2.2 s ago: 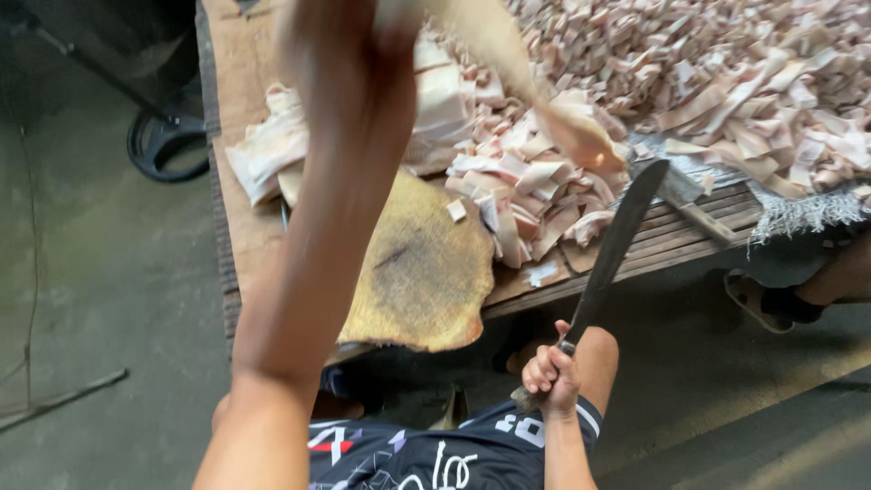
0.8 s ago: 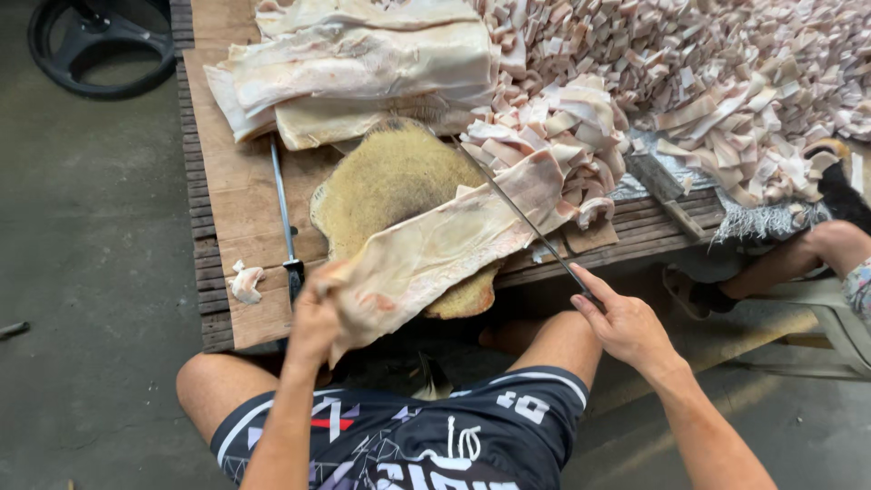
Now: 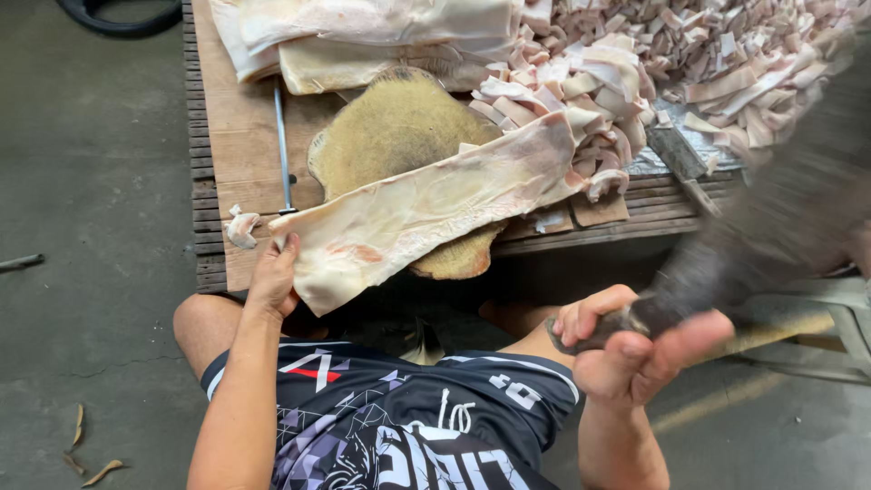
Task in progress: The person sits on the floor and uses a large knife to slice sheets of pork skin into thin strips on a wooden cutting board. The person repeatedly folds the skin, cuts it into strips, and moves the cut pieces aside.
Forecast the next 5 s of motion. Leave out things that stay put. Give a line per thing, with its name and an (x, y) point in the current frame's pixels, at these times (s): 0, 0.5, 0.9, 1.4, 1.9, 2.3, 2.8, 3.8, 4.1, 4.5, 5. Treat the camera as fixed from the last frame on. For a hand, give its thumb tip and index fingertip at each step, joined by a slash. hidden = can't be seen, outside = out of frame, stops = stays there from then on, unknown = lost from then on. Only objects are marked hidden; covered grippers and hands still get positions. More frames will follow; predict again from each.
large machete knife: (755, 225) (465, 218) (464, 183) (441, 215) (578, 158) (474, 188) (446, 177) (462, 151) (447, 190) (425, 193) (460, 187)
long sheet of pork skin: (429, 211) (431, 211) (433, 197) (428, 214) (390, 230) (366, 239) (385, 229) stops
left hand: (297, 235)/(305, 229) (298, 228)/(306, 221) (295, 229)/(302, 218) (309, 231)/(316, 221) (304, 235)/(312, 226) (306, 233)/(309, 222) (326, 226)/(331, 214) (325, 223)/(329, 210) (331, 221)/(335, 208) stops
right hand: (616, 349)/(631, 306) (499, 310)/(503, 274) (493, 299)/(501, 263) (462, 306)/(467, 270) (501, 341)/(515, 308) (491, 284)/(499, 251) (472, 290)/(480, 250) (479, 305)/(494, 270) (469, 304)/(475, 266) (450, 306)/(453, 273) (470, 286)/(483, 250)

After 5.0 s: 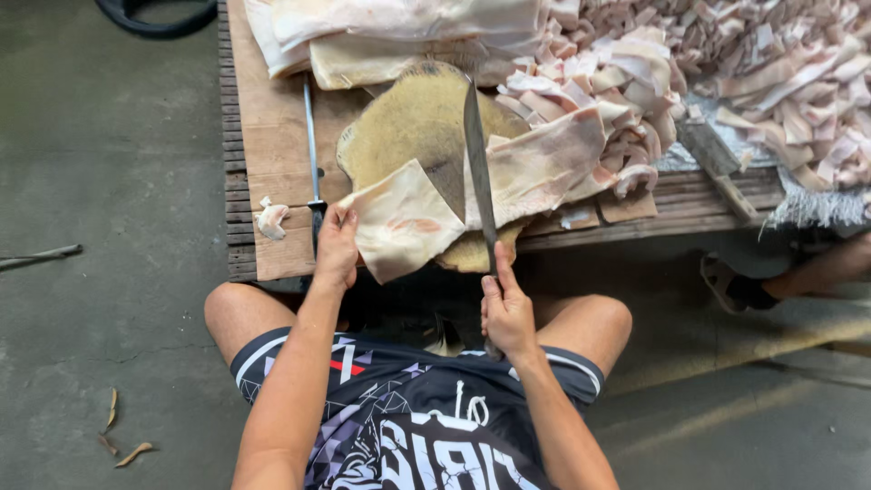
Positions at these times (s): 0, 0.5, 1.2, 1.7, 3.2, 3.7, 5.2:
large machete knife: (480, 184) (482, 201) (459, 203) (477, 159) (684, 177) (506, 178) (492, 179)
long sheet of pork skin: (400, 220) (417, 220) (419, 218) (417, 208) (445, 211) (430, 228) (457, 213)
left hand: (355, 208)/(360, 200) (370, 203)/(375, 196) (378, 197)/(384, 194) (368, 195)/(370, 187) (397, 241)/(398, 238) (403, 243)/(404, 238) (432, 227)/(436, 229)
right hand: (487, 283)/(500, 247) (495, 297)/(505, 263) (485, 311)/(493, 277) (506, 305)/(519, 265) (543, 328)/(574, 307) (509, 280)/(518, 244) (502, 294)/(517, 256)

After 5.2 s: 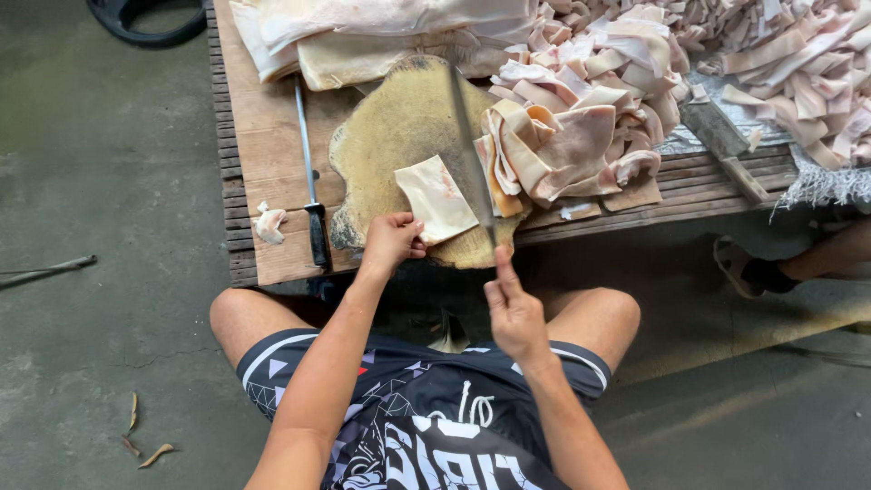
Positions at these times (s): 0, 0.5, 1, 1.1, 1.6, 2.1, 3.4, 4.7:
large machete knife: (474, 163) (583, 130) (474, 128) (543, 120) (434, 193) (481, 188) (438, 160) (423, 173)
long sheet of pork skin: (435, 200) (422, 185) (416, 203) (406, 202) (406, 202) (412, 217) (421, 215) (396, 221)
left hand: (420, 216)/(424, 217) (408, 219)/(408, 220) (405, 218)/(406, 223) (401, 225)/(404, 228) (375, 225)/(367, 209) (385, 200)/(385, 201) (367, 235)/(371, 230) (363, 233)/(354, 220)
right hand: (490, 280)/(503, 241) (528, 312)/(536, 288) (494, 281)/(507, 233) (524, 298)/(555, 259) (467, 288)/(476, 251) (494, 291)/(505, 251) (468, 271)/(475, 231) (458, 283)/(462, 245)

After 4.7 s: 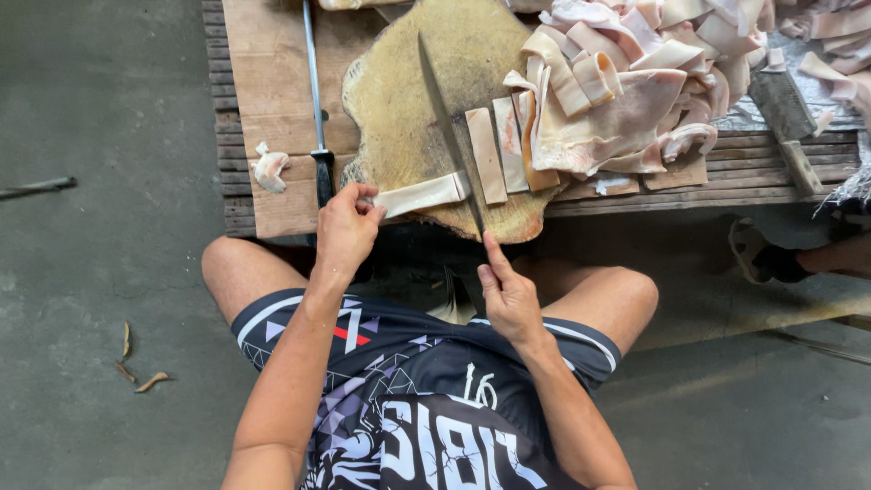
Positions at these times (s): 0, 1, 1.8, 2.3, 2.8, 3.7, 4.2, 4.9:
large machete knife: (455, 147) (450, 150) (476, 140) (445, 157) (429, 167) (437, 119) (434, 150) (657, 224)
bunch of cut pork skin strips: (501, 150) (501, 150) (501, 150) (501, 150) (501, 150) (501, 150) (501, 150) (530, 168)
left hand: (382, 206)/(373, 191) (391, 201)/(390, 193) (397, 200)/(395, 194) (403, 201)/(399, 191) (406, 195)/(403, 187) (395, 192)/(391, 178) (378, 203)/(378, 191) (520, 180)/(498, 150)
right hand: (479, 268)/(489, 229) (476, 265)/(483, 227) (498, 277)/(509, 236) (470, 275)/(476, 235) (455, 270)/(461, 230) (468, 287)/(477, 245) (462, 277)/(472, 237) (617, 295)/(643, 269)

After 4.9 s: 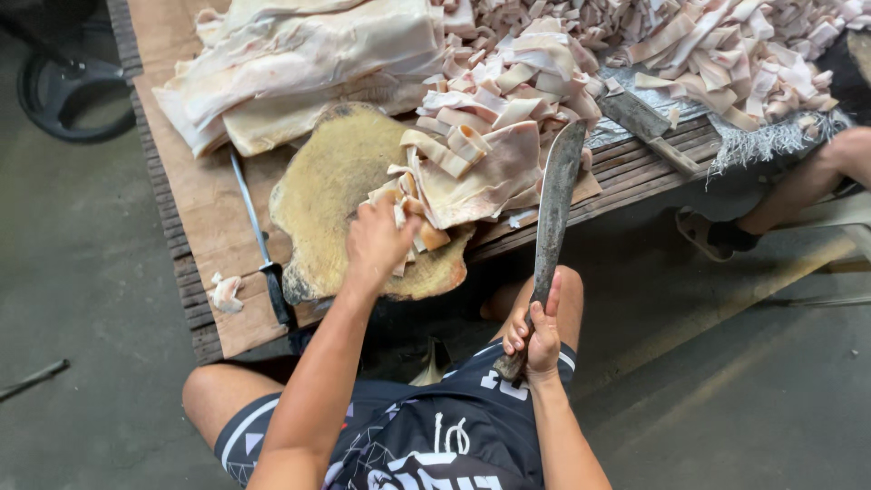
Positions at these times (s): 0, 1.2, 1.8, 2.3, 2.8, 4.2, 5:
large machete knife: (553, 231) (438, 221) (473, 182) (449, 217) (403, 197) (394, 186) (414, 161)
short pinkish piece of pork skin: (483, 174) (163, 183) (383, 229) (379, 235) (350, 253) (341, 257) (347, 252)
bunch of cut pork skin strips: (408, 218) (444, 187) hidden hidden hidden hidden hidden
left hand: (418, 227)/(394, 207) (12, 136)/(50, 154) (374, 219)/(366, 216) (348, 240)/(318, 235) (284, 253)/(278, 234) (278, 259)/(273, 242) (282, 257)/(277, 242)
right hand: (538, 305)/(557, 275) (493, 291)/(483, 261) (501, 267)/(511, 227) (478, 281)/(474, 258) (456, 306)/(457, 269) (448, 307)/(446, 273) (455, 319)/(460, 274)

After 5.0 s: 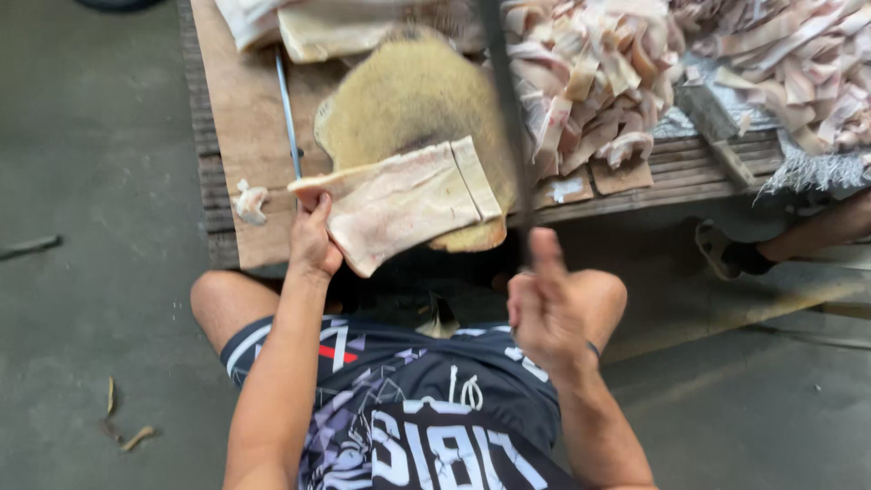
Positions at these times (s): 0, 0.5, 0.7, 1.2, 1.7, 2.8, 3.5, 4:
large machete knife: (509, 116) (457, 163) (480, 150) (468, 153) (439, 175) (497, 150) (442, 185) (498, 137)
few thin pork skin strips: hidden hidden (464, 192) (481, 175) (483, 170) (516, 157) stops
left hand: (327, 197)/(324, 181) (324, 197)/(323, 185) (323, 198)/(320, 182) (335, 201)/(333, 186) (342, 193)/(337, 177) (350, 182)/(350, 167) (354, 181)/(353, 165) (359, 174)/(361, 164)
right hand: (517, 288)/(534, 243) (488, 269)/(493, 232) (502, 274)/(513, 234) (494, 269)/(498, 234) (478, 282)/(483, 248) (508, 263)/(518, 224) (483, 288)/(487, 249) (514, 294)/(535, 244)

